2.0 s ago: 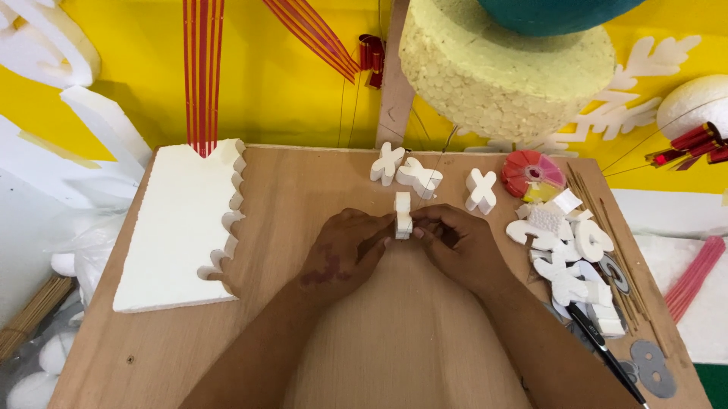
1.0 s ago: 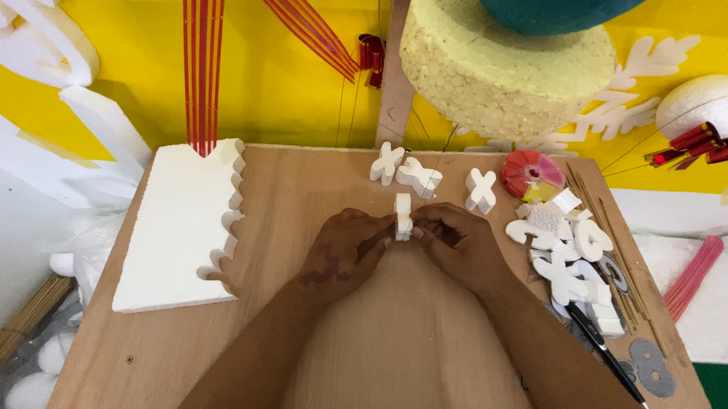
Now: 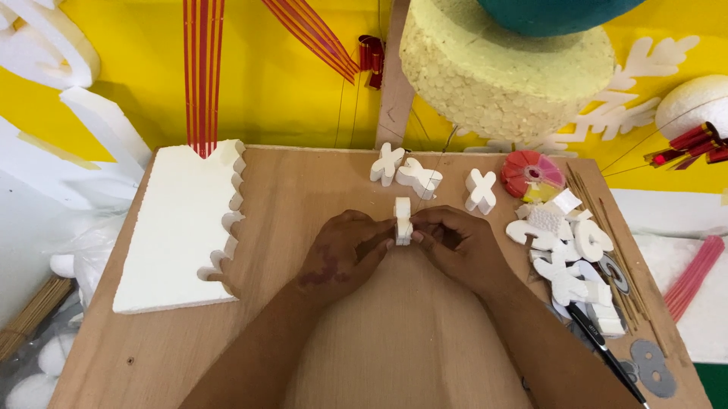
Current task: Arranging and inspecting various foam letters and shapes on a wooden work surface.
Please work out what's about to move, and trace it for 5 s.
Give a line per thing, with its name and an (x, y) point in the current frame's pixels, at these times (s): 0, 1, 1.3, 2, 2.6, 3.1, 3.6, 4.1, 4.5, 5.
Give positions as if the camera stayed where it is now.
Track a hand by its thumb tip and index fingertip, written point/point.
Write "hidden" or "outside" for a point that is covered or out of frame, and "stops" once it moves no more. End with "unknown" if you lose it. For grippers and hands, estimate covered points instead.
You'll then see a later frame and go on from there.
white foam letter X: (403, 222) (402, 223) (402, 224) (403, 227) (404, 230) (404, 232) (405, 235) (404, 237) stops
left hand: (386, 241)/(397, 220) (388, 241)/(399, 223) (388, 242)/(397, 224) (391, 244)/(397, 226) (392, 246)/(398, 228) (393, 250)/(398, 232) (393, 253)/(399, 235) (393, 256)/(397, 238) (393, 258)/(397, 241) (393, 260)/(395, 244)
right hand: (414, 232)/(410, 218) (412, 237)/(410, 224) (411, 240)/(407, 224) (412, 242)/(409, 231) (413, 243)/(410, 232) (412, 247)/(408, 234) (411, 249)/(408, 235) (410, 253)/(407, 240) stops

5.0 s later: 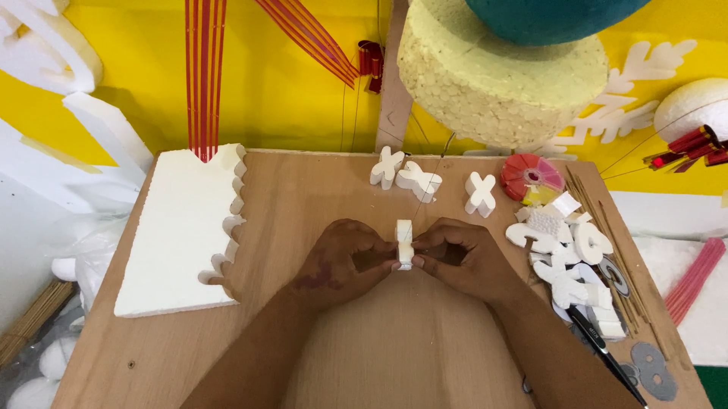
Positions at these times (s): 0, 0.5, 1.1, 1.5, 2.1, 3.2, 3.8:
white foam letter X: (405, 244) (405, 246) (405, 249) (405, 250) (405, 253) (406, 258) (406, 261)
left hand: (393, 263)/(396, 247) (393, 266)/(394, 251) (394, 269)/(394, 255) (394, 271)/(393, 256) (393, 274)/(393, 258) (396, 276)/(395, 262) (394, 278)/(392, 265)
right hand: (411, 260)/(408, 249) (412, 263)/(410, 251) (410, 267)/(409, 257) (412, 270)/(412, 258) (414, 271)/(414, 261) (413, 276)/(415, 267) (414, 280)/(415, 270)

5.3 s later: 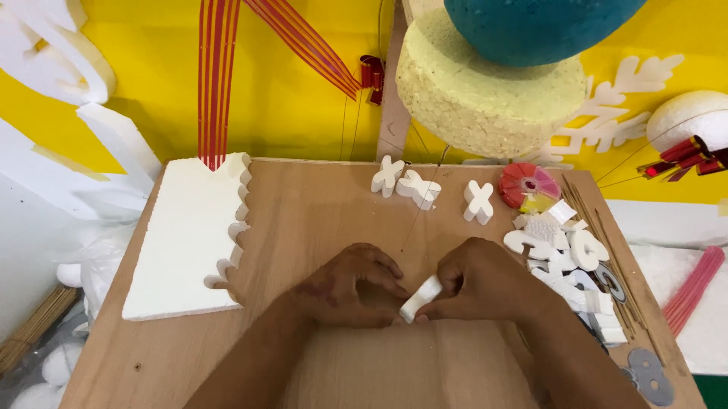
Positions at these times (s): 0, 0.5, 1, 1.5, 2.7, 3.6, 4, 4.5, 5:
white foam letter X: (421, 299) (437, 314) (499, 215) (532, 181) (534, 177) (524, 183) stops
thick white foam letter X: (478, 201) (478, 201) (478, 201) (478, 201) (478, 201) (478, 201) (470, 217) (471, 222) (422, 219)
left hand: (396, 316)/(403, 296) (412, 329)/(417, 304) (419, 334)/(412, 312) (418, 337)/(411, 312) (418, 335)/(410, 310) (396, 302)/(379, 307) (350, 231)/(368, 254) (357, 228)/(371, 240) (370, 236)/(389, 229)
right hand: (424, 312)/(458, 303) (452, 338)/(460, 298) (514, 233)/(506, 203) (536, 192)/(549, 182) (555, 184)/(563, 173) (501, 210)/(493, 198) (495, 236)/(487, 219) (482, 252)/(470, 213) (441, 244)/(426, 219)

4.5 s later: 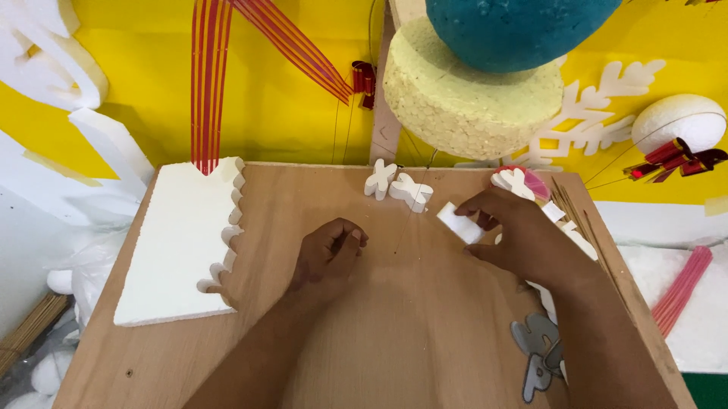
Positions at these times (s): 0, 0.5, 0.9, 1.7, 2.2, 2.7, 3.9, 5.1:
thick white foam letter X: (460, 223) (412, 221) (391, 218) (389, 224) (390, 227) stops
left hand: (350, 230)/(364, 242) (362, 238)/(381, 231) (370, 249)/(384, 224) (371, 250)/(378, 228) (373, 246)/(381, 228) (372, 247)/(379, 229) stops
right hand: (473, 252)/(460, 215) (433, 246)/(418, 221) (417, 234)/(396, 216) (418, 242)/(397, 226) (420, 242)/(400, 227) (421, 242)/(401, 227) (419, 243)/(398, 231) (421, 246)/(401, 236)

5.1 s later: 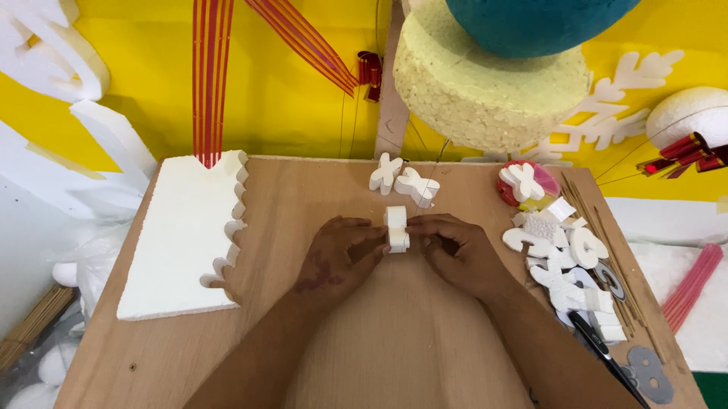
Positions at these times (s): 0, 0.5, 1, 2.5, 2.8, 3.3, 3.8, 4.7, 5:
thick white foam letter X: (397, 228) (397, 230) (398, 232) (398, 237) (398, 238) (399, 240) (399, 242) (400, 247) (401, 248)
left hand: (378, 247)/(382, 229) (380, 246)/(381, 229) (380, 250)/(382, 231) (379, 256)/(382, 231) (381, 258)/(383, 236) (380, 261)/(382, 236) (379, 263)/(380, 239) (383, 268)/(381, 245) (384, 270)/(381, 246)
right hand: (426, 243)/(407, 232) (425, 243)/(406, 233) (427, 244)/(408, 235) (428, 242)/(410, 239) (428, 243)/(412, 241) (429, 245)/(412, 244) (429, 247)/(414, 246) stops

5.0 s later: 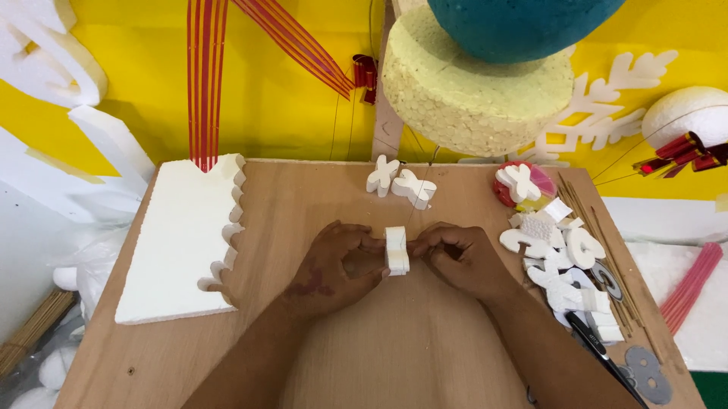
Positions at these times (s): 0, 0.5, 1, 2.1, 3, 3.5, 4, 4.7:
thick white foam letter X: (397, 250) (397, 253) (397, 255) (398, 259) (398, 263) (398, 266) (399, 269) (400, 284)
left hand: (380, 272)/(378, 248) (381, 273)/(377, 251) (383, 275)/(379, 251) (383, 279)/(379, 252) (383, 283)/(380, 260) (383, 286)/(379, 262) (384, 289)/(378, 266) (385, 308)/(381, 285)
right hand: (427, 250)/(412, 252) (426, 253)/(414, 255) (427, 256)/(414, 259) (429, 261)/(416, 264) (430, 265)/(417, 270) (430, 266)/(417, 271) (432, 266)/(418, 271) (418, 283)/(419, 285)

